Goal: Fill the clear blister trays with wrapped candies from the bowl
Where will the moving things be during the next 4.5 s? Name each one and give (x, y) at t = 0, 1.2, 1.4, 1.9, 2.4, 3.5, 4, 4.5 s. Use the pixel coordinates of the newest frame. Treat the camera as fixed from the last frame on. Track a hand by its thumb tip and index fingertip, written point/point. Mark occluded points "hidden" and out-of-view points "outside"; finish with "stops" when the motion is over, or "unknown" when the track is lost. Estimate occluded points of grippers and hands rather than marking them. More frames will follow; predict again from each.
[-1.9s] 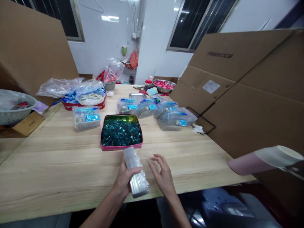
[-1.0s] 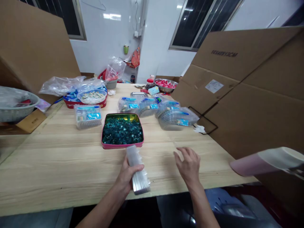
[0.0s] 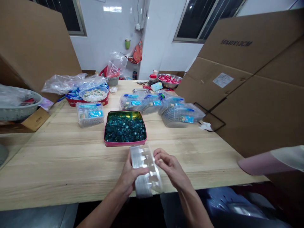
stack of clear blister trays: (141, 171) (137, 173) (138, 174) (137, 175) (137, 176) (133, 176) (125, 179) (121, 182)
left hand: (149, 170)/(141, 151) (146, 172)/(137, 152) (146, 173)/(138, 152) (145, 174)/(138, 153) (145, 172)/(137, 156) (142, 172)/(135, 154) (130, 170)/(126, 156) (126, 173)/(122, 156)
right hand: (156, 159)/(159, 165) (157, 152)/(162, 157) (142, 163)/(144, 167) (140, 164)/(143, 170) (153, 159)/(156, 164) (136, 166)/(138, 170) (146, 161)/(151, 168) (122, 171)/(126, 176)

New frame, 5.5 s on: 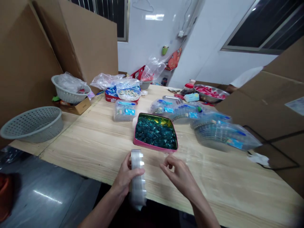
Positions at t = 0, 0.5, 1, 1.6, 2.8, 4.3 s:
stack of clear blister trays: (138, 179) (136, 179) (129, 176) (114, 172) (98, 166) (88, 157)
clear blister tray: (162, 177) (155, 183) (155, 183) hidden hidden hidden
left hand: (144, 170)/(139, 155) (142, 172)/(139, 155) (133, 168)/(131, 154) (120, 165)/(119, 151) (103, 158)/(104, 147) (92, 150)/(93, 143)
right hand: (159, 164)/(165, 171) (140, 166)/(142, 172) (138, 161)/(141, 168) (117, 161)/(119, 165) (104, 151)/(110, 156) (88, 143)/(93, 147)

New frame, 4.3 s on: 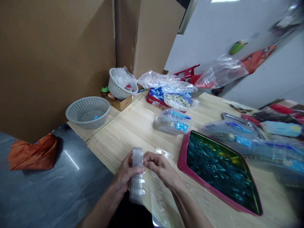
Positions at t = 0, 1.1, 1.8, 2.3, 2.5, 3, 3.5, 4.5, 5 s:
stack of clear blister trays: (137, 175) (127, 169) (126, 170) (125, 169) (126, 168) (129, 171) (126, 170) (127, 173) outside
clear blister tray: hidden hidden hidden (133, 169) (152, 172) hidden hidden hidden hidden
clear blister tray: hidden hidden hidden hidden hidden hidden hidden (138, 172) (191, 195)
left hand: (144, 169)/(141, 157) (133, 162)/(131, 153) (134, 163)/(132, 153) (133, 163)/(131, 152) (133, 163)/(131, 151) (137, 165)/(135, 154) (134, 164)/(132, 152) (136, 167)/(135, 155) unknown
right hand: (143, 161)/(145, 166) (133, 155)/(135, 160) (129, 158)/(131, 162) (137, 155)/(139, 159) (146, 150)/(152, 156) (132, 159)/(135, 163) (144, 153)/(147, 159) (142, 158)/(145, 162) (211, 188)/(212, 190)

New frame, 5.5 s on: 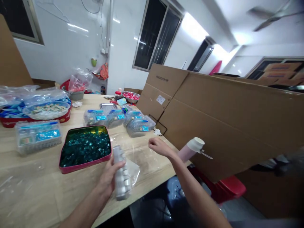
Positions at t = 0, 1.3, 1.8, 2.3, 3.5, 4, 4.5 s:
stack of clear blister trays: (121, 172) (150, 155) stops
left hand: (127, 161)/(122, 156) (156, 148)/(148, 143) (157, 149)/(151, 143) (157, 147)/(151, 143) (154, 148)/(149, 146) (157, 148)/(150, 143) (155, 147)/(150, 145)
right hand: (152, 146)/(152, 149) (159, 141)/(159, 143) (152, 143)/(152, 146) (157, 141)/(158, 143) (157, 139)/(158, 142) (150, 143)/(150, 145) (151, 143)/(151, 146)

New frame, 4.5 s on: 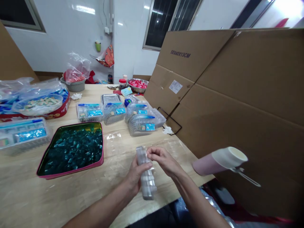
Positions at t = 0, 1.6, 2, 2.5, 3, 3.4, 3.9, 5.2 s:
stack of clear blister trays: (146, 172) (136, 172) (136, 173) (134, 172) (135, 166) (136, 167) (135, 168) (126, 171)
clear blister tray: hidden hidden (141, 175) (165, 160) hidden hidden hidden hidden
clear blister tray: hidden hidden hidden hidden (142, 171) (166, 154) hidden hidden
left hand: (153, 163)/(148, 155) (143, 162)/(139, 154) (143, 163)/(139, 154) (139, 161)/(136, 158) (141, 155)/(137, 153) (136, 152)/(136, 152) (142, 154)/(136, 146) (130, 163)/(125, 149)
right hand: (147, 156)/(148, 158) (155, 144)/(161, 147) (135, 156)/(137, 158) (165, 142)/(166, 145) (139, 168)/(142, 169) (169, 149)/(172, 153) (136, 168)/(142, 173) (127, 173)/(132, 175)

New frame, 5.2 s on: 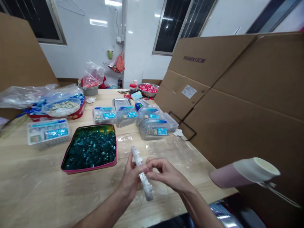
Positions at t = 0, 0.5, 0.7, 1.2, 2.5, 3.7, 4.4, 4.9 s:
stack of clear blister trays: (142, 173) (134, 178) (131, 178) (127, 181) (117, 189) (115, 181) (115, 192) (125, 194)
clear blister tray: hidden (142, 175) (150, 169) hidden hidden hidden hidden hidden
left hand: (147, 165)/(139, 151) (138, 170)/(131, 153) (133, 167)/(126, 154) (128, 173)/(123, 155) (116, 187)/(114, 160) (109, 183)/(115, 158) (112, 188)/(113, 162) (125, 190)/(121, 162)
right hand: (146, 173)/(150, 177) (143, 171)/(147, 176) (145, 157)/(153, 162) (123, 182)/(125, 188) (133, 174)/(138, 179) (117, 190)/(120, 192) (104, 206)/(112, 212) (121, 205)/(126, 211)

